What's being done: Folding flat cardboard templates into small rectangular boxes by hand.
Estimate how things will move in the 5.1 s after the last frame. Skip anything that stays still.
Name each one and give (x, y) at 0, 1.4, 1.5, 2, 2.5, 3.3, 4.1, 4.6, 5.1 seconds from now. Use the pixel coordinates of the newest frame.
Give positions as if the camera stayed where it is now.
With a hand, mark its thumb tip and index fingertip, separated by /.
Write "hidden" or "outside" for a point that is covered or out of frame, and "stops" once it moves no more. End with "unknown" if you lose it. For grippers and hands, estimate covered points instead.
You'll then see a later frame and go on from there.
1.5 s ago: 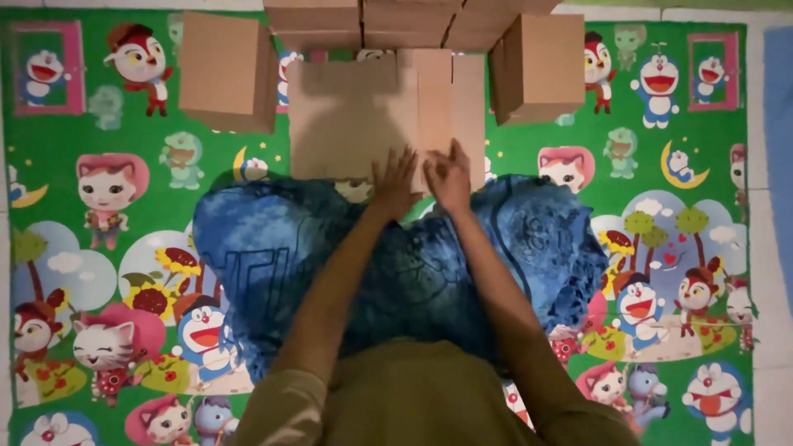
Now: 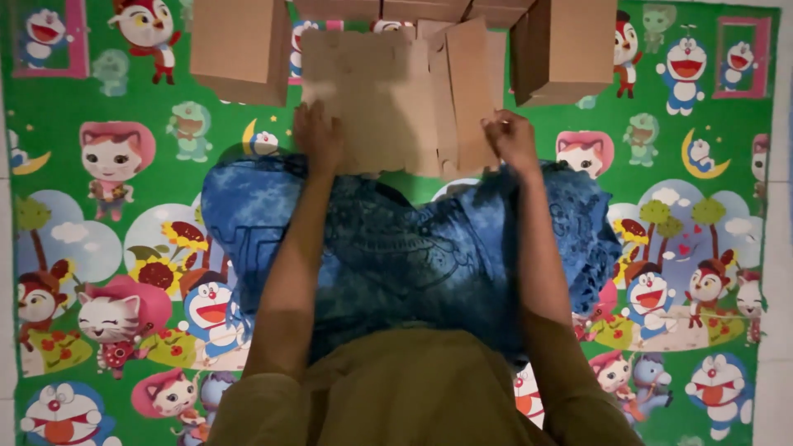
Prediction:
brown cardboard box template: (396, 99) (371, 94) (365, 93) (362, 97) (357, 90) (344, 67) (355, 71) (365, 71) (385, 77)
left hand: (336, 118)/(321, 99) (390, 147)/(386, 102) (388, 143)/(379, 100) (375, 124)/(374, 103) (378, 144)/(354, 97) (365, 119)/(361, 113) (331, 76)/(337, 42) (350, 124)/(328, 82) (363, 121)/(344, 121)
right hand: (488, 122)/(488, 121) (401, 107)/(391, 88) (390, 87)/(385, 66) (385, 63)/(376, 43) (402, 167)/(384, 152) (373, 113)/(392, 84) (373, 131)/(389, 88) (422, 109)/(419, 82) (464, 117)/(468, 90)

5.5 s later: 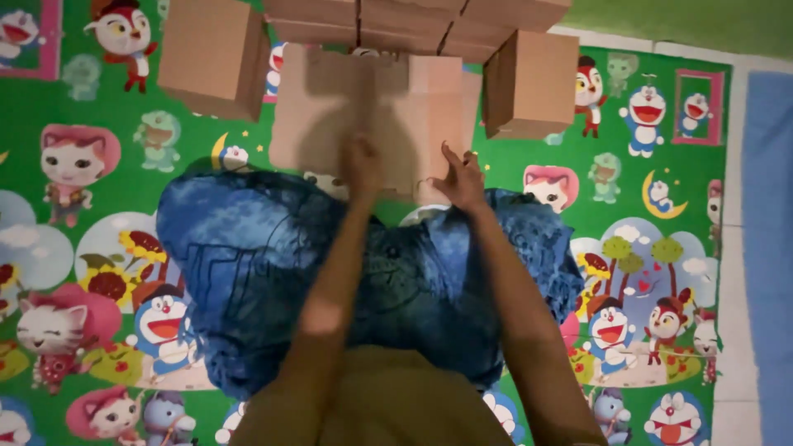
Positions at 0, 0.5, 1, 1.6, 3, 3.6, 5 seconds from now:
brown cardboard box template: (369, 121) (370, 142) (367, 142) (373, 143) (378, 144) (377, 143) (373, 140)
left hand: (367, 149)/(364, 144) (425, 179)/(420, 155) (426, 122)/(425, 91) (422, 220)/(420, 188) (331, 169)/(288, 142) stops
right hand: (431, 187)/(442, 147) (439, 192)/(417, 153) (440, 192)/(422, 158) (446, 185)/(429, 151) (443, 171)/(431, 151) (450, 176)/(430, 151) (435, 160)/(438, 139)

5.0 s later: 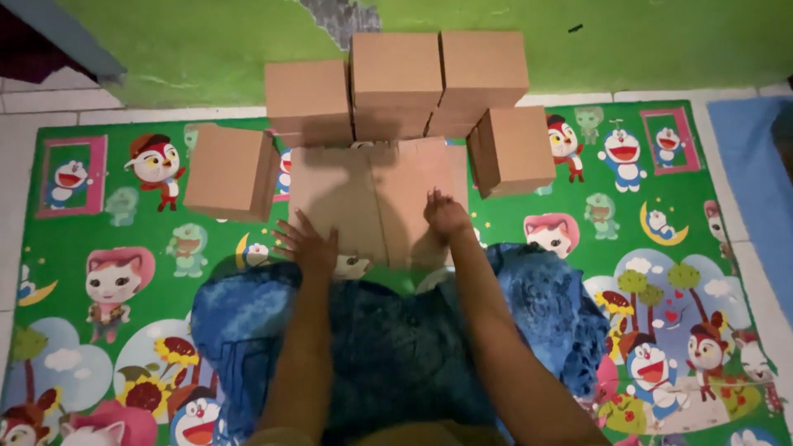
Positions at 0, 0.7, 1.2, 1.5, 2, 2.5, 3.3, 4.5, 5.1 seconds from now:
brown cardboard box template: (372, 201) (383, 216) (383, 221) (386, 213) (380, 222) (382, 218) (386, 218) (378, 215) (386, 212)
left hand: (335, 230)/(296, 208) (350, 227)/(329, 215) (416, 288)/(417, 249) (409, 240)/(406, 220) (402, 244)/(414, 223) (403, 250)/(416, 225) (386, 261)/(389, 238) (351, 273)/(365, 242) (336, 247)/(346, 231)
right hand: (430, 211)/(430, 193) (435, 264)/(454, 224) (469, 242)/(467, 246) (492, 234)/(463, 246) (433, 271)/(446, 237) (438, 270)/(451, 241) (434, 271)/(414, 247) (398, 291)/(389, 244) (352, 291)/(351, 253)

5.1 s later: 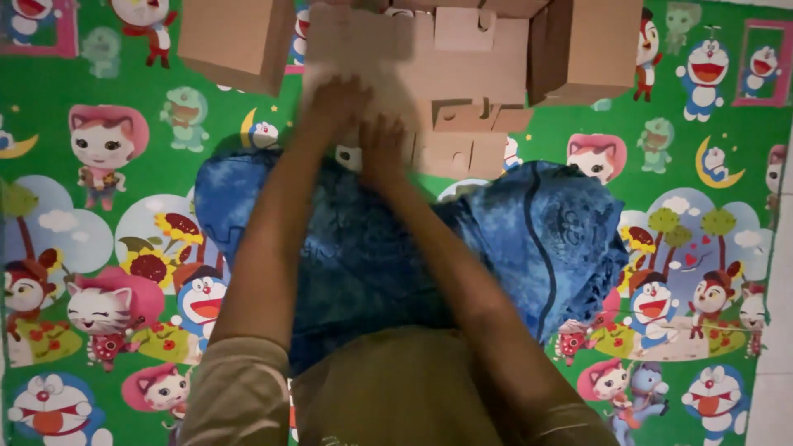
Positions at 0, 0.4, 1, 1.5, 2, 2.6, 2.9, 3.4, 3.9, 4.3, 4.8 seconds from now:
brown cardboard box template: (415, 74) (413, 75) (410, 72) (419, 77) (413, 82) (388, 131) (407, 103) (407, 102) (412, 106) (413, 101) (411, 99)
left hand: (349, 110)/(363, 92) (343, 140)/(367, 95) (361, 96)/(351, 82) (356, 108)/(365, 99) (352, 90)/(369, 67) (418, 81)/(421, 60) (459, 118)/(461, 103) (461, 118)/(458, 102) (466, 109)/(452, 82) (463, 109)/(463, 100) (455, 108)/(453, 96)
right hand: (363, 165)/(367, 121) (346, 151)/(344, 122) (350, 158)/(344, 121) (338, 153)/(330, 132) (419, 138)/(418, 135) (469, 96)/(471, 80) (479, 63)/(492, 46) (486, 109)/(508, 70) (490, 114)/(516, 77) (489, 105)/(513, 68) (466, 107)/(474, 64)

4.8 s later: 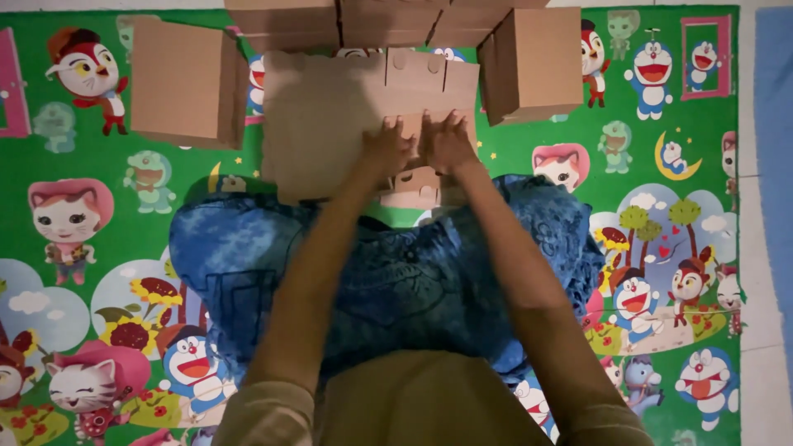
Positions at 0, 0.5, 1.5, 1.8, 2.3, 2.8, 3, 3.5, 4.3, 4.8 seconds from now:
brown cardboard box template: (372, 151) (369, 168) (361, 161) (359, 159) (363, 160) (365, 156) (365, 151) (362, 164) (405, 138) (395, 187)
left hand: (415, 154)/(413, 142) (369, 127)/(360, 103) (378, 161)/(368, 136) (363, 155)/(346, 131) (334, 145)/(306, 128) (315, 139)/(276, 122) (297, 130)/(270, 114) (401, 177)/(398, 145) (426, 153)/(422, 135) (384, 223)/(379, 212)
right hand: (424, 153)/(425, 113) (434, 172)/(408, 137) (417, 166)/(401, 133) (413, 163)/(399, 128) (415, 166)/(400, 130) (410, 158)/(403, 152) (429, 223)/(424, 186) outside (422, 272)/(451, 239) (449, 231)/(463, 214)

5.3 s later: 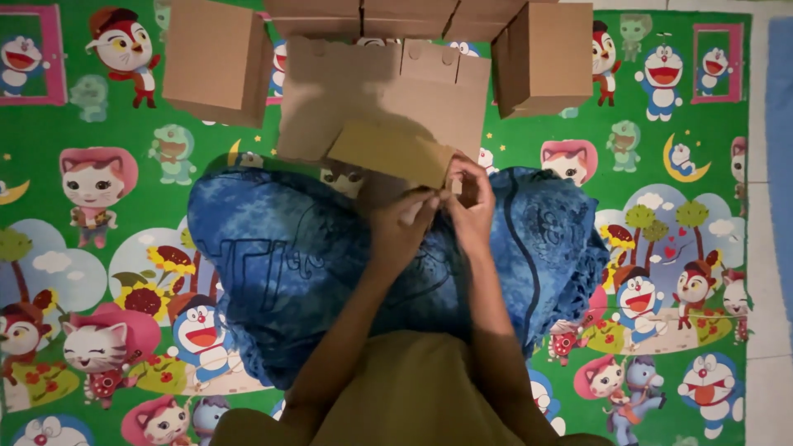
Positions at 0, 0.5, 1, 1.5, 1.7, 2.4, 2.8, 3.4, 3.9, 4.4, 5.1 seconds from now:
brown cardboard box template: (394, 164) (390, 159) (404, 149) (413, 154) (414, 158) (404, 171) (403, 159) (495, 63) (359, 121) (354, 124) (388, 138)
left hand: (439, 201)/(436, 190) (444, 203)/(430, 192) (442, 200)/(432, 191) (441, 201)/(440, 198) (449, 208)/(445, 203) (447, 211)/(438, 203) (446, 209)/(440, 191) (535, 132)/(532, 128) (384, 178)/(380, 173) (368, 193)/(362, 188) (370, 186)/(334, 176)
right hand: (436, 191)/(451, 163) (435, 184)/(452, 157) (441, 184)/(454, 174) (446, 193)/(454, 191) (449, 199)/(457, 197) (479, 186)/(472, 159) (452, 187)/(461, 156) (531, 144)/(531, 152) (456, 184)/(469, 167) (431, 115)/(428, 94) (455, 194)/(456, 196)

